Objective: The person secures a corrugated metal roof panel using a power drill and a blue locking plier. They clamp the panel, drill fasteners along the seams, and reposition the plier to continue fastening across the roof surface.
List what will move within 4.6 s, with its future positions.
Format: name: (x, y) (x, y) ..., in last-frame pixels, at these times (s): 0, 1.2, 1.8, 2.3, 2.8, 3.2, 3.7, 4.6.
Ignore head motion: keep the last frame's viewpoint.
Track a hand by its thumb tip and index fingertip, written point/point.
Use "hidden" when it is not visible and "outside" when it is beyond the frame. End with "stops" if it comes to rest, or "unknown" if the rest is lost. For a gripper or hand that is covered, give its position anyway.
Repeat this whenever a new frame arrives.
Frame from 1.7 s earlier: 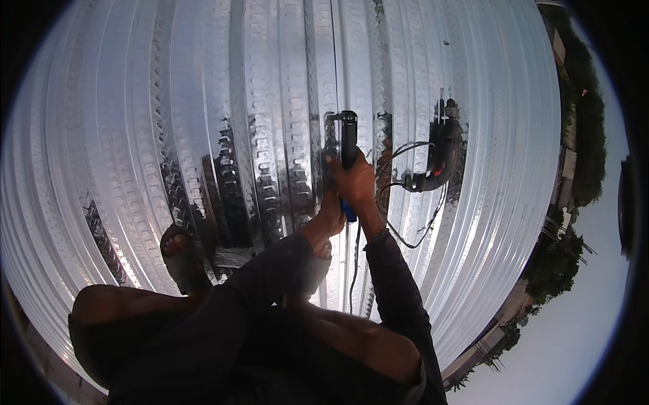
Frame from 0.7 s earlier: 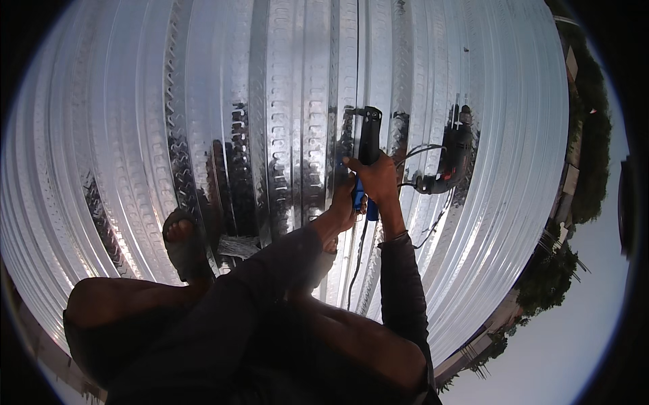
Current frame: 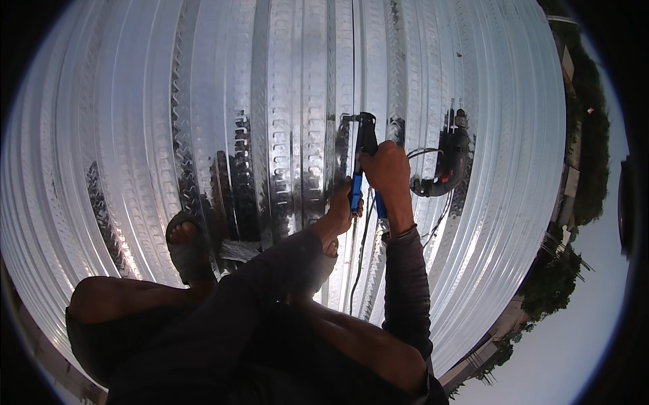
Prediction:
blue-handled rivet plier: (366, 145) (370, 142) (281, 12) (340, 76) (300, 93) outside outside outside
black corded power drill: (456, 157) (456, 157) (456, 157) (456, 157) (456, 157) (452, 157) (457, 156) (506, 46)
left hand: (348, 178)/(358, 193) (352, 175)/(363, 189) (297, 50)/(293, 63) (315, 148)/(307, 151) (308, 155)/(304, 156) (247, 25)/(237, 31) outside/(237, 0) outside
right hand: (359, 156)/(377, 160) (361, 153)/(365, 163) (448, 189)/(445, 191) (360, 136)/(358, 133) (337, 136)/(335, 136) (445, 185)/(444, 187) (452, 186)/(448, 178) (537, 66)/(535, 69)

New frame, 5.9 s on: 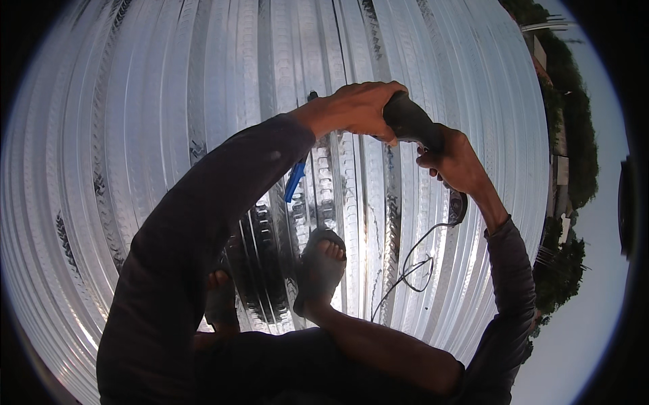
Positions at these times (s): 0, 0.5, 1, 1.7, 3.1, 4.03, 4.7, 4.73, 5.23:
black corded power drill: (410, 119) (419, 120) (417, 119) (421, 119) (462, 139) (447, 157) (442, 155) stops
clear plastic bag of rivets: hidden hidden hidden hidden hidden (287, 346) (274, 286) (274, 282) (263, 211)
left hand: (388, 139)/(400, 93) (396, 142)/(409, 97) (393, 140)/(408, 97) (398, 141)/(411, 99) (307, 97)/(301, 84) (274, 347)/(278, 345) (288, 332)/(288, 337) (285, 330)/(285, 333) (256, 228)/(264, 217)
right hand: (425, 155)/(424, 131) (428, 164)/(429, 157) (427, 162)/(429, 159) (431, 160)/(433, 158) (466, 169)/(475, 155) (439, 168)/(453, 157) (437, 190)/(449, 172) (437, 190)/(448, 172) (443, 189)/(446, 173)

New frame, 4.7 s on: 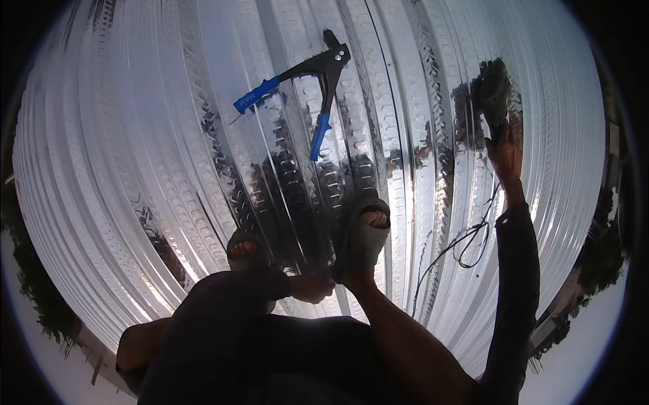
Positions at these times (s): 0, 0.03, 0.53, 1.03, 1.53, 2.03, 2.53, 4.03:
clear plastic bag of rivets: (308, 246) (306, 241) (288, 168) (281, 141) (275, 162) (277, 165) (259, 145) (276, 161)
left hand: (326, 293)/(326, 298) (323, 291)/(324, 294) (283, 187)/(290, 175) (288, 149)/(279, 144) (273, 150)/(266, 140) (269, 160)/(263, 147) (262, 141)/(256, 127) (260, 97)/(253, 83)
right hand: (490, 138)/(503, 117) (490, 138)/(502, 117) (497, 137)/(500, 118) (492, 129)/(502, 121) (355, 95)/(351, 83) (294, 143)/(292, 138) (397, 65)/(397, 65) (382, 67)/(386, 64)

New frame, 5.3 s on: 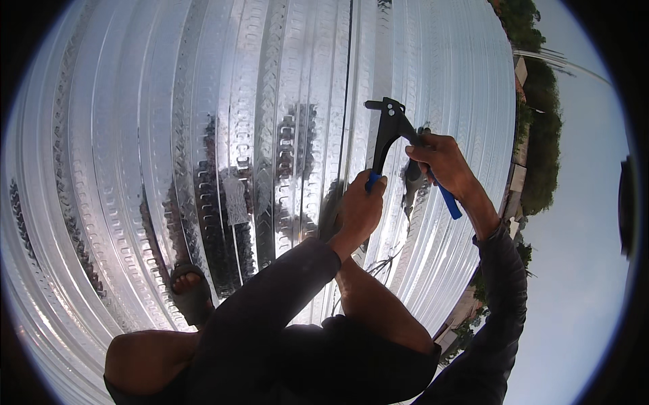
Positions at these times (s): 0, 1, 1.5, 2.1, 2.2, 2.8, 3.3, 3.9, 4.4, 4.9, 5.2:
blue-handled rivet plier: (391, 129) (367, 159) (375, 157) (375, 161) (373, 161) (373, 158) (357, 160) (357, 166) (360, 159) stops
left hand: (385, 182)/(380, 187) (368, 179)/(374, 191) (346, 151)/(356, 159) (345, 134)/(349, 136) (345, 135)/(349, 136) (344, 136)/(350, 137) (352, 188)/(366, 199) (354, 199)/(360, 203) (349, 191)/(365, 199) (343, 195)/(359, 201) (348, 184)/(361, 195)
right hand: (411, 150)/(415, 159) (387, 168)/(384, 169) (394, 169)/(391, 167) (390, 168)/(386, 168) (388, 168)/(385, 168) (388, 164)/(386, 165) (359, 167)/(370, 168) (343, 172)/(358, 171) (353, 171)/(370, 165) (341, 174)/(357, 176) (354, 171)/(367, 171)

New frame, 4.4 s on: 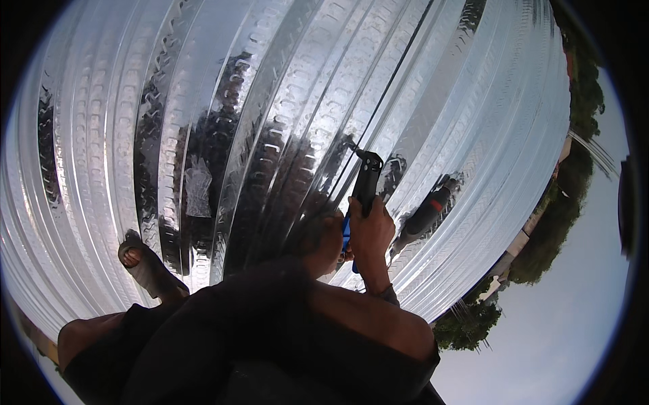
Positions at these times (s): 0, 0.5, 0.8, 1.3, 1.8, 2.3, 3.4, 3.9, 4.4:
blue-handled rivet plier: (366, 186) (361, 186) (366, 190) (361, 188) (364, 180) (432, 154) hidden hidden outside
black corded power drill: (429, 211) (429, 211) (429, 211) (429, 211) (429, 211) (429, 211) (420, 199) (438, 221) (539, 192)
left hand: (338, 218)/(351, 234) (331, 217)/(345, 230) (339, 213)/(348, 229) (339, 218)/(350, 228) (345, 216)/(356, 229) (392, 188)/(392, 201) unknown
right hand: (348, 204)/(371, 203) (334, 200)/(353, 208) (349, 204)/(364, 209) (332, 209)/(351, 210) (341, 193)/(352, 199) (432, 198)/(426, 186) (381, 236)/(395, 225) (429, 249)/(438, 238) (527, 256)/(535, 239)

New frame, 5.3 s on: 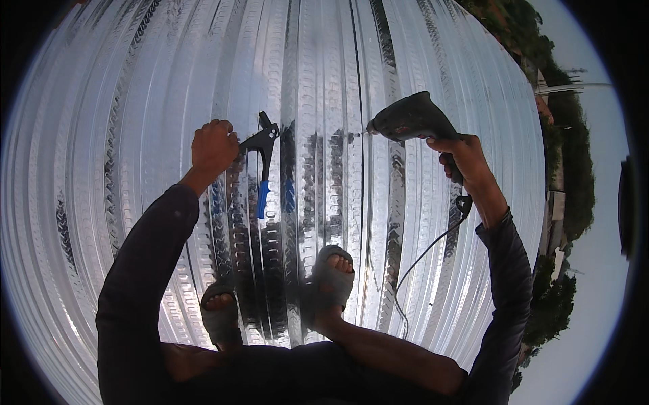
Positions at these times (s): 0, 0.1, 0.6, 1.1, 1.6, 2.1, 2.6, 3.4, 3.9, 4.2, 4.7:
black corded power drill: (416, 118) (416, 118) (409, 118) (412, 120) (413, 127) (405, 120) (410, 120) (414, 118) (430, 126) (440, 129) (445, 129)
left hand: (233, 135)/(229, 132) (236, 130)/(233, 128) (235, 132)/(234, 130) (240, 136)/(239, 134) (236, 130)/(235, 128) (251, 138)/(251, 135) (249, 138)/(250, 136) (248, 139)/(247, 138) (244, 126)/(242, 127) (212, 138)/(217, 134) (195, 220)/(196, 214)
right hand: (432, 142)/(438, 149) (433, 141)/(438, 148) (428, 140)/(433, 147) (433, 142)/(439, 148) (440, 157)/(447, 155) (430, 149)/(436, 147) (432, 151)/(438, 150) (450, 144)/(452, 144) (462, 149)/(456, 145) (470, 153)/(464, 148) (477, 153)/(469, 150)

